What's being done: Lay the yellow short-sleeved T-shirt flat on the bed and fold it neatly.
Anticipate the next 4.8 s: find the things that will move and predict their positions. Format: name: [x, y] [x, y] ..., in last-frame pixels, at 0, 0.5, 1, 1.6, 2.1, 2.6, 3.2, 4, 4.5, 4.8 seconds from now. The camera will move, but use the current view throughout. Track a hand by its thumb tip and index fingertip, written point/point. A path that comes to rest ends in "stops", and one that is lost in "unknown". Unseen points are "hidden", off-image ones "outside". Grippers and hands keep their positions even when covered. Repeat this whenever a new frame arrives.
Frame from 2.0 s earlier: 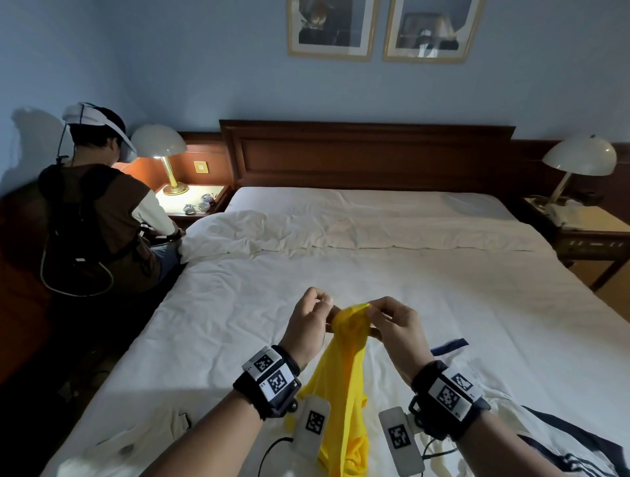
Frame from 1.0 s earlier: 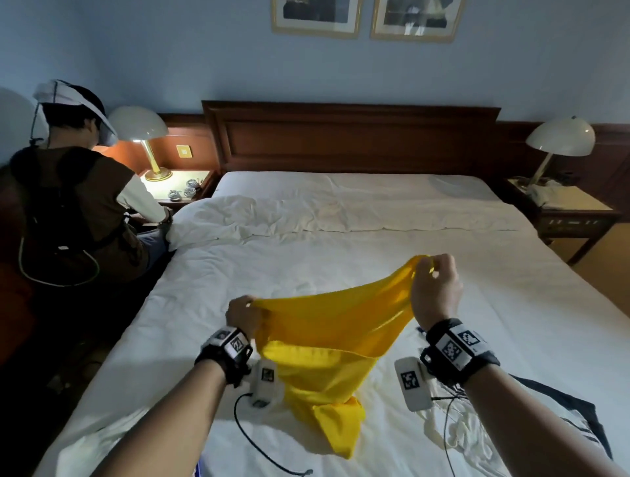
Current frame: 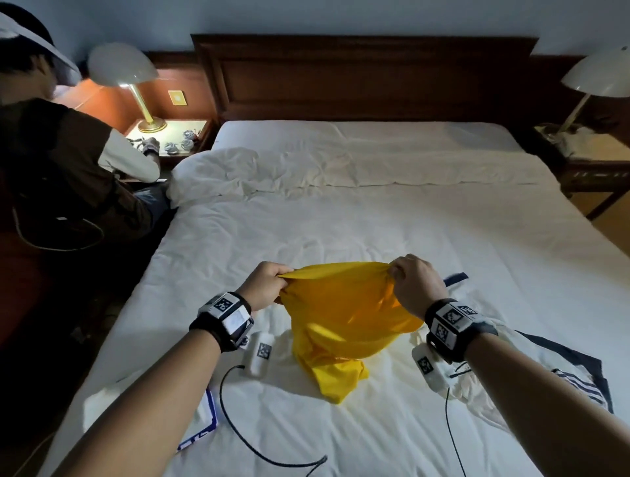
yellow T-shirt: [343, 320] [364, 311] [355, 229] [367, 184] [353, 310] [349, 315] [341, 319] [343, 323] [341, 319] [342, 317]
left hand: [281, 284]/[300, 282] [305, 264]/[308, 269] [286, 143]/[294, 135] [269, 159]/[279, 144] [300, 345]/[305, 346] [354, 344]/[357, 342] [299, 404]/[293, 406] [352, 343]/[346, 342] [404, 321]/[391, 319] [399, 314]/[395, 312]
right hand: [398, 267]/[390, 276] [428, 264]/[421, 266] [452, 141]/[444, 146] [488, 149]/[477, 155] [413, 309]/[406, 313] [409, 347]/[407, 357] [404, 389]/[414, 402] [414, 340]/[414, 342] [397, 276]/[400, 293] [401, 276]/[404, 282]

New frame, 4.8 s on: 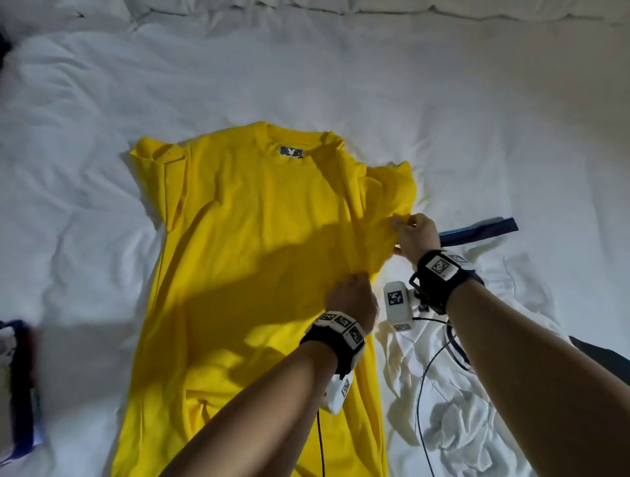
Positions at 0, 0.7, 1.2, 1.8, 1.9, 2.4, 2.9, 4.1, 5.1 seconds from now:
yellow T-shirt: [266, 285] [305, 249] [253, 250] [252, 249] [252, 250] [239, 247] [153, 295] [237, 350] [274, 275]
left hand: [370, 288]/[366, 280] [386, 197]/[388, 209] [161, 272]/[159, 267] [279, 282]/[312, 243] [283, 275]/[308, 239] [192, 260]/[211, 251] outside [116, 407]/[114, 399] [281, 187]/[290, 166]
right hand: [390, 216]/[395, 225] outside/[455, 14] [264, 233]/[263, 220] [296, 316]/[325, 299] [286, 329]/[323, 305] [275, 305]/[272, 284] [358, 329]/[344, 257] [335, 423]/[350, 435] [337, 191]/[336, 169]

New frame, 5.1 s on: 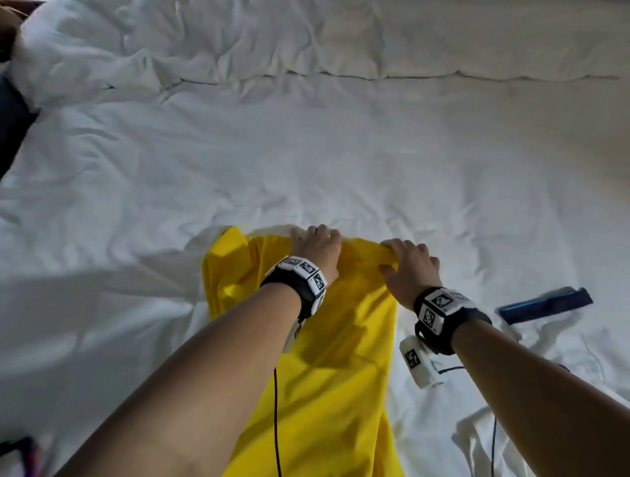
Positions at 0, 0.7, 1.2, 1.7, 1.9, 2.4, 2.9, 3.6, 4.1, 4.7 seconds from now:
yellow T-shirt: [325, 364] [291, 372] [313, 376] [325, 382] [325, 377] [363, 384] [370, 369] [375, 346] [379, 342] [381, 344]
left hand: [326, 260]/[333, 235] [249, 230]/[254, 227] [241, 225]/[240, 223] [344, 274]/[371, 267] [338, 266]/[353, 266] [330, 240]/[343, 236] [415, 256]/[412, 235] [415, 231]/[410, 225] [431, 226]/[422, 226] [437, 226]/[427, 226]
right hand: [391, 264]/[386, 239] [345, 310]/[356, 281] [393, 278]/[403, 266] [372, 304]/[392, 303] [388, 314]/[397, 299] [433, 301]/[446, 297] [500, 300]/[502, 302] [497, 301]/[512, 296] [528, 282]/[540, 289] [548, 288]/[549, 299]

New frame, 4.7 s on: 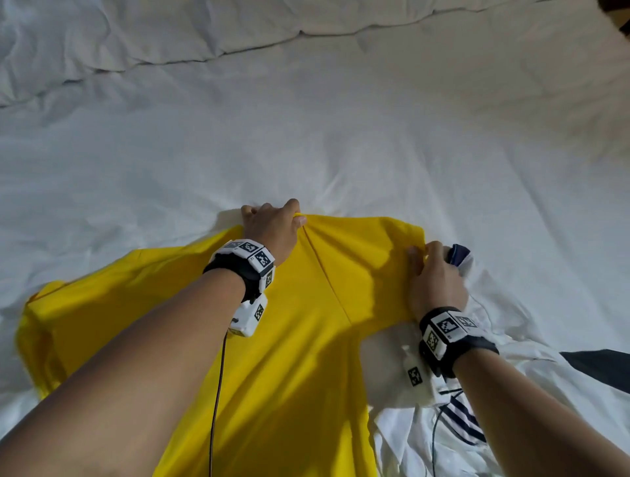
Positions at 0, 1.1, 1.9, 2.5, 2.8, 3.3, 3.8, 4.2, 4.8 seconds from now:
yellow T-shirt: [266, 364] [243, 385] [208, 421] [196, 424] [170, 443] [155, 439] [134, 451] [143, 440] [205, 404]
left hand: [301, 213]/[295, 214] [39, 366]/[19, 372] outside outside outside outside outside outside [40, 273]/[57, 278]
right hand: [421, 248]/[427, 258] [165, 355]/[190, 310] [122, 361]/[147, 315] [113, 360]/[142, 317] [20, 335]/[25, 301] [19, 314]/[25, 307] [3, 314]/[24, 309] outside/[8, 311] [206, 225]/[216, 232]

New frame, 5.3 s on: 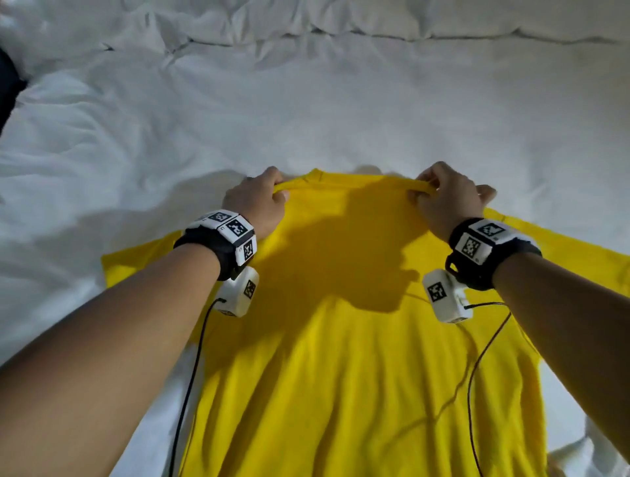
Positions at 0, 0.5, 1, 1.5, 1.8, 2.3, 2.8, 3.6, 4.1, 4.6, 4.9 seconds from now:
yellow T-shirt: [364, 359] [355, 392] [355, 426] [356, 451] outside [353, 455] [348, 430] [355, 386] stops
left hand: [285, 191]/[280, 188] [241, 284]/[215, 269] [175, 372]/[166, 376] outside outside outside outside outside outside/[314, 461] [323, 416]/[306, 360] [282, 337]/[245, 299]
right hand: [419, 192]/[420, 184] [405, 275]/[426, 243] outside/[366, 438] outside outside outside outside outside outside/[380, 476] [384, 452]/[405, 391] [428, 362]/[466, 329]

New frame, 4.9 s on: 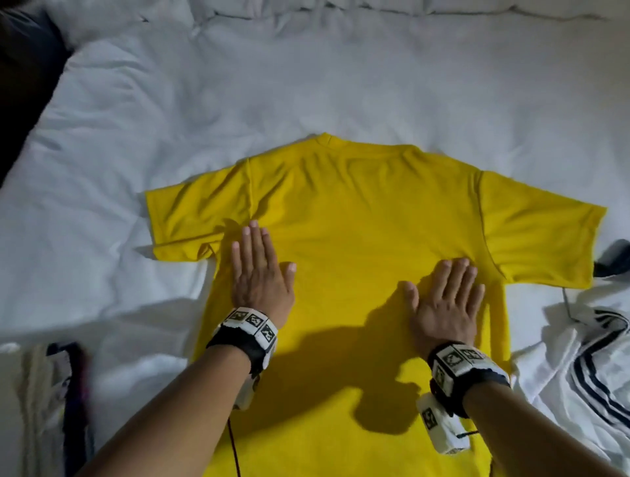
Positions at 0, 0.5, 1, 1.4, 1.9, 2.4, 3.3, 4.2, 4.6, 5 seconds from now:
yellow T-shirt: [359, 315] [359, 315] [359, 315] [359, 315] [359, 315] [331, 305] [310, 296] [314, 329] [314, 322] [313, 318]
left hand: [293, 262]/[263, 231] [321, 197]/[302, 164] [354, 208]/[341, 171] [388, 260]/[374, 226] [508, 301]/[485, 294] [497, 288]/[474, 284] [367, 274]/[361, 264] outside outside outside
right hand: [412, 282]/[447, 262] [382, 206]/[406, 180] [402, 216]/[425, 192] [467, 318]/[483, 286] [539, 246]/[530, 241] [497, 189]/[505, 181] [387, 169]/[396, 179] outside outside outside

